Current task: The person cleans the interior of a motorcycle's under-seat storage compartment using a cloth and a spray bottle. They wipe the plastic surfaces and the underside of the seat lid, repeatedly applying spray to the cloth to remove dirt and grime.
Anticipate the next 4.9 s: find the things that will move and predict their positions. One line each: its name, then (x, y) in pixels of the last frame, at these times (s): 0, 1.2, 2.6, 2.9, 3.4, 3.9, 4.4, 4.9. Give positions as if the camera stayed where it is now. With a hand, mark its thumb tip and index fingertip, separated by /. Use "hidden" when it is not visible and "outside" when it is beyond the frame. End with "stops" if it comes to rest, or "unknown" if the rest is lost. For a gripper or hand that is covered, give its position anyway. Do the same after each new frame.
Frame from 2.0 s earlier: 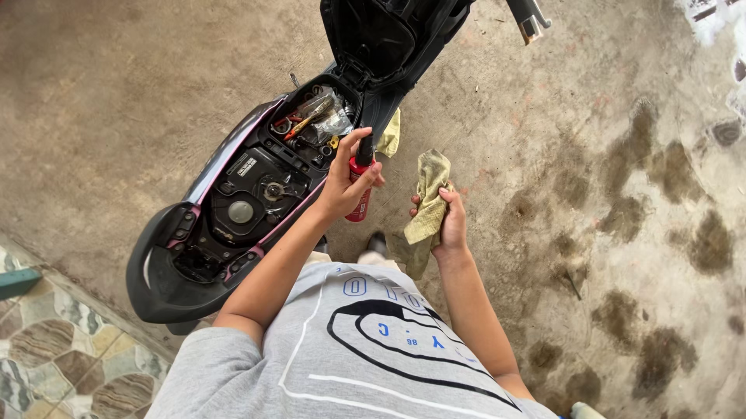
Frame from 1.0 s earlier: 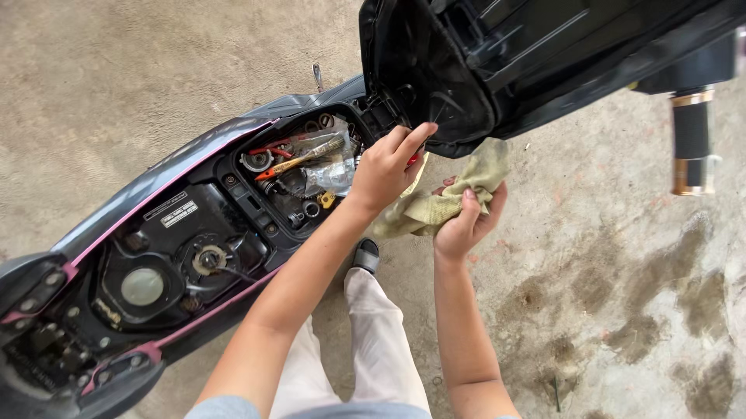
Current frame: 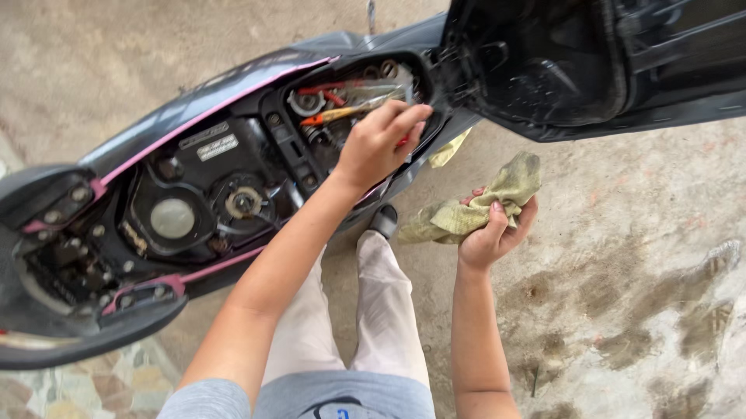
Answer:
red spray bottle with black nozzle: (402, 141) (325, 155) stops
dirty yellow-green cloth: (480, 206) (446, 144) (543, 88) (498, 69) (490, 96) (502, 61) (512, 108) (472, 49)
left hand: (419, 127)/(426, 107) (380, 175)/(354, 151) (586, 92)/(586, 64) (505, 78)/(504, 61) (510, 103)/(511, 86) (504, 64)/(497, 48) (529, 117)/(525, 96) (474, 39)/(469, 28)
right hand: (497, 206)/(523, 182) (425, 158)/(474, 129) (637, 80)/(647, 73) (631, 83)/(642, 74) (633, 83)/(634, 78) (626, 89)/(636, 80) stops

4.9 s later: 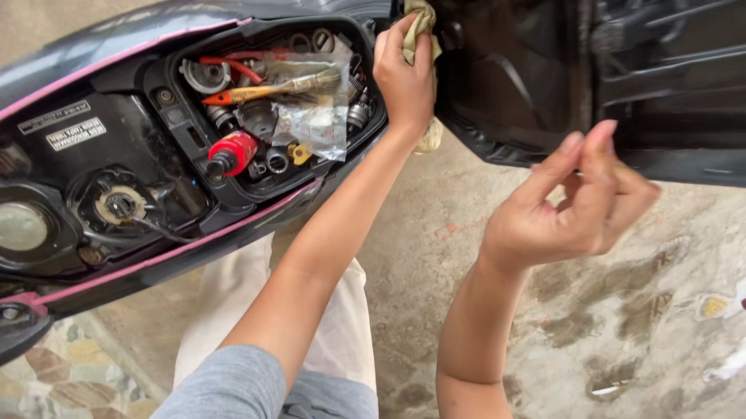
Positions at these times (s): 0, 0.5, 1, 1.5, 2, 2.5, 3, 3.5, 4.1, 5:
dirty yellow-green cloth: (421, 41) (412, 15) (465, 47) (462, 104) (456, 65) (427, 78) (406, 122) (415, 131) (429, 145) (517, 134)
left hand: (423, 28)/(418, 13) outside (543, 63)/(538, 21) (535, 141)/(538, 113) (476, 74)/(472, 49) (436, 89)/(428, 71) (395, 60)/(395, 57) (398, 73)/(400, 69) (435, 155)/(433, 140) (523, 157)/(519, 127)

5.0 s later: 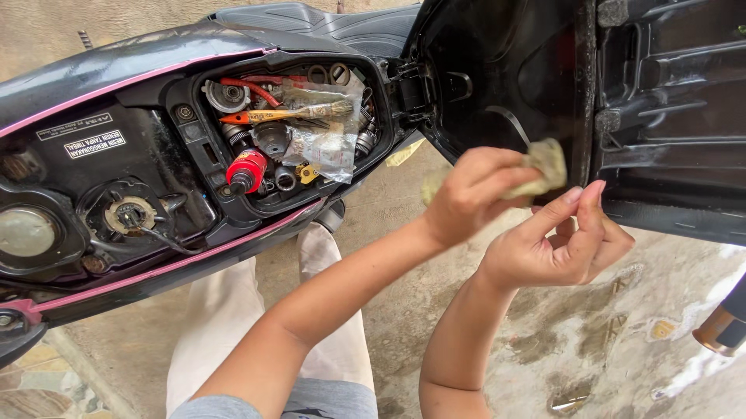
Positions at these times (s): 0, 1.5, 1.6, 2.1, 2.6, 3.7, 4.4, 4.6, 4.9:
dirty yellow-green cloth: (525, 175) (435, 74) (429, 81) (492, 15) hidden (530, 113) (455, 156) (411, 220) (256, 290)
left hand: (527, 195)/(528, 170) (438, 77)/(433, 63) (438, 73)/(433, 61) (509, 1)/outside unknown
right hand: (581, 193)/(598, 181) (576, 192)/(592, 180) (577, 190)/(591, 178) (579, 188)/(590, 180) (578, 185)/(593, 176) (576, 187)/(587, 180) (575, 212)/(594, 197) (504, 256)/(525, 245) (282, 206)/(310, 170)

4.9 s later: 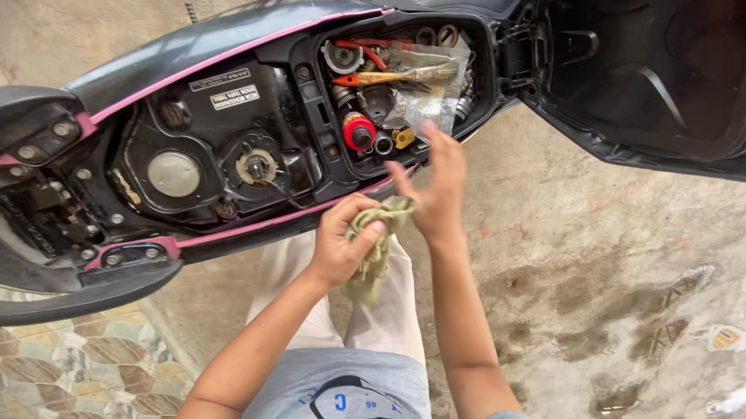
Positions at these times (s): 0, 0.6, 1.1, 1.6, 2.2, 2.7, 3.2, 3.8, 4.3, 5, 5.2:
red spray bottle with black nozzle: (358, 132) (492, 168) (516, 176) (511, 159) (586, 45) (554, 53) (538, 156) (607, 164) (396, 132) (369, 131) (369, 131)
dirty yellow-green cloth: (374, 241) (412, 163) (450, 166) (450, 161) (424, 153) (416, 153) (417, 162) (430, 163) (380, 223) (405, 216) (485, 194)
left hand: (385, 226)/(387, 215) (419, 145)/(418, 134) (470, 204)/(475, 147) (466, 186)/(469, 141) (445, 145)/(436, 105) (433, 147)/(424, 112) (433, 160)/(427, 124) (447, 167)/(444, 126) (390, 239)/(390, 201) (420, 222)/(415, 200) (488, 203)/(489, 183)
right hand: (398, 163)/(432, 127) (488, 162)/(570, 157) (519, 170)/(604, 159) (499, 137)/(605, 141) (596, 30)/outside (558, 45)/(624, 1) (550, 134)/(602, 131) (627, 135)/(689, 150) (381, 129)/(450, 112) (367, 159)/(389, 112) (499, 212)/(506, 182)

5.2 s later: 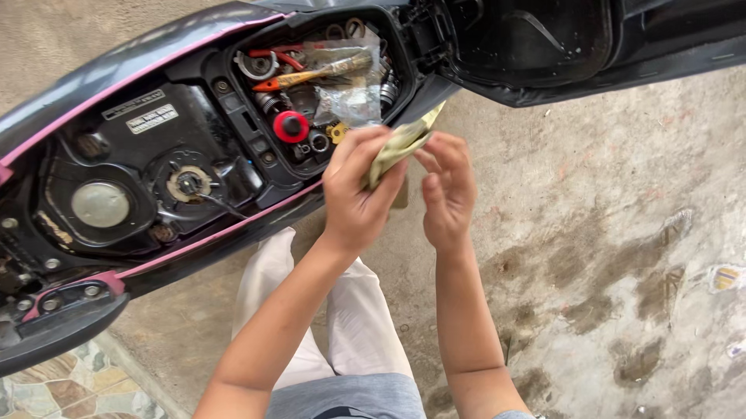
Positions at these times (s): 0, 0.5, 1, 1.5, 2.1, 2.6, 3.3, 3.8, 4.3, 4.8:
dirty yellow-green cloth: (396, 151) (521, 75) (539, 53) (424, 52) (503, 11) outside (454, 68) (509, 55) (442, 96) outside
left hand: (402, 160)/(397, 139) (559, 91)/(563, 69) (589, 61)/(595, 36) outside (567, 10)/outside (495, 1)/outside (488, 80)/(485, 71) (537, 61)/(534, 44) (432, 6)/(421, 7) (456, 4)/outside
right hand: (418, 168)/(417, 137) (620, 57)/(634, 28) (608, 55)/(622, 33) (596, 64)/(612, 47) (601, 56)/(618, 36) (600, 65)/(615, 46) (596, 77)/(607, 57) (597, 60)/(614, 44) (586, 66)/(607, 52) (566, 77)/(616, 56)

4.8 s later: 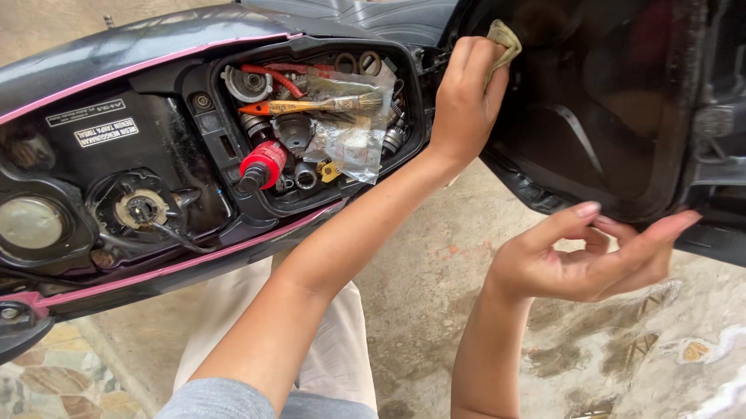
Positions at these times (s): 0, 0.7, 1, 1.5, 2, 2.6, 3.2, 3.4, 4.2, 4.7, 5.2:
dirty yellow-green cloth: (499, 49) (461, 108) (496, 100) (480, 91) (586, 113) (523, 134) (473, 84) (572, 39) (504, 53) (473, 59) (486, 114)
left hand: (494, 66)/(492, 53) (471, 34)/(467, 18) (543, 88)/(536, 74) (485, 91)/(487, 77) (596, 108)/(596, 91) (526, 137)/(528, 126) (484, 79)/(483, 64) (606, 47)/(614, 11) unknown
right hand: (602, 207)/(671, 212) (625, 207)/(681, 209) (622, 204)/(679, 206) (615, 208)/(657, 202) (601, 196)/(656, 201) (618, 205)/(657, 201) (626, 166)/(678, 149) (621, 162)/(682, 142) (613, 164)/(682, 145) (611, 166)/(679, 150) (616, 188)/(684, 148)

